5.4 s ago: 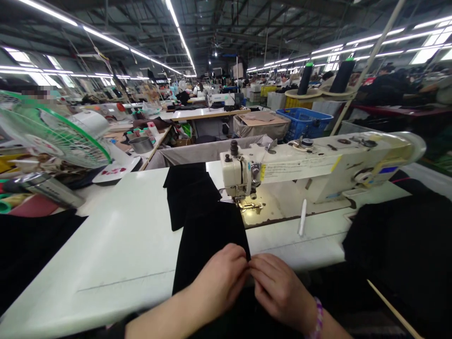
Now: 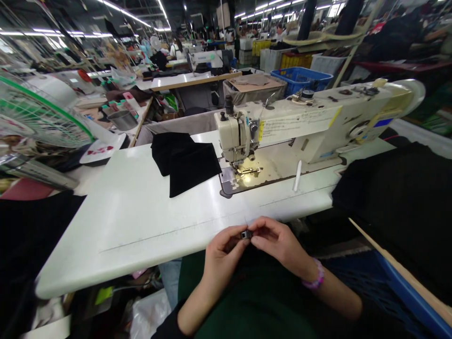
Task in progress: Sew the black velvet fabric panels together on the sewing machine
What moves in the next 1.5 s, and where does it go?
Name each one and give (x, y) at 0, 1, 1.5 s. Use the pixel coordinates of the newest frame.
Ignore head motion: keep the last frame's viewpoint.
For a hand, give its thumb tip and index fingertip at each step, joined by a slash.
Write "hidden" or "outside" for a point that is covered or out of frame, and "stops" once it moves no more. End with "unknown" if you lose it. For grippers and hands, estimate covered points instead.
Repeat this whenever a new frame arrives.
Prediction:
metal bobbin case: (246, 234) (237, 233) (231, 247)
small metal bobbin: hidden (271, 221) (237, 250)
left hand: (248, 240)/(248, 230) (240, 239)/(238, 231) (228, 254)/(233, 230)
right hand: (251, 237)/(250, 235) (260, 226)/(260, 212) (240, 256)/(235, 243)

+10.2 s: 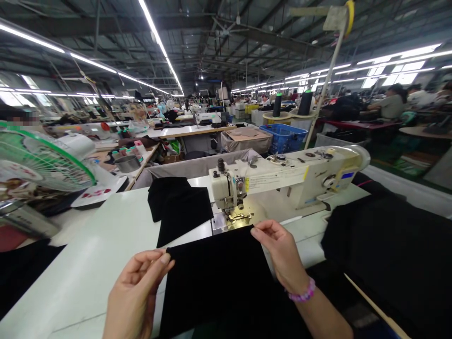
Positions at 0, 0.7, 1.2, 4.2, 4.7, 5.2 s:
black velvet panel: (219, 282) (206, 287) (208, 269) (176, 215) stops
black velvet panel: hidden hidden hidden hidden (266, 275) (225, 197)
left hand: (174, 258)/(160, 258) (221, 230)/(222, 230) (227, 217)/(223, 216) (251, 281)/(258, 240) (231, 237)/(235, 232) unknown
right hand: (252, 230)/(256, 230) (254, 310)/(240, 313) (249, 288)/(239, 289) (344, 282)/(360, 295) (266, 318)/(276, 244) (311, 182)/(305, 178)

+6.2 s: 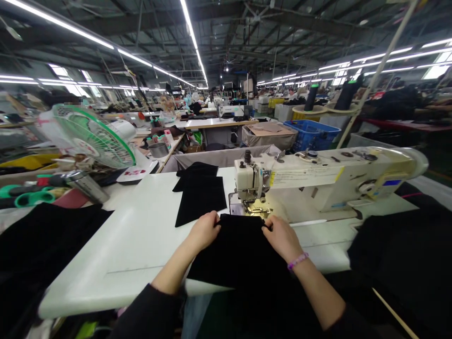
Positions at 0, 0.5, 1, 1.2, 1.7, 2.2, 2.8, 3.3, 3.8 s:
black velvet panel: (239, 254) (241, 255) (239, 258) (239, 259) (237, 259) (215, 248) (226, 263) (227, 248) (222, 233)
left hand: (217, 228)/(217, 226) (215, 234)/(216, 227) (205, 227)/(205, 225) (205, 226)/(203, 227) (201, 233)/(185, 232) (201, 202)/(195, 202) (239, 215)/(239, 215) (241, 208)/(240, 205) (244, 278)/(260, 268)
right hand: (266, 229)/(268, 230) (273, 235)/(275, 226) (284, 231)/(285, 226) (284, 232)/(286, 227) (278, 228)/(278, 228) (264, 260)/(265, 257) (269, 285)/(259, 285) (266, 272)/(256, 273) (265, 264)/(251, 261)

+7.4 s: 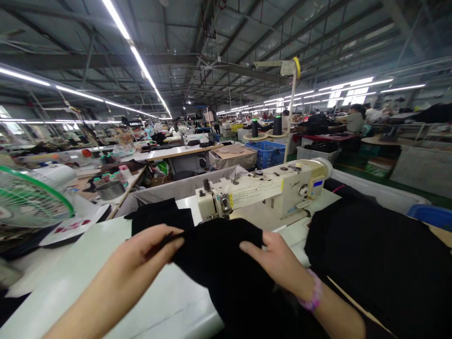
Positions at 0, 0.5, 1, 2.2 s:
black velvet panel: (230, 268) (198, 281) (204, 292) (207, 279)
right hand: (238, 241)/(236, 246) outside/(231, 332) (240, 291)/(235, 302) (245, 257)/(242, 255)

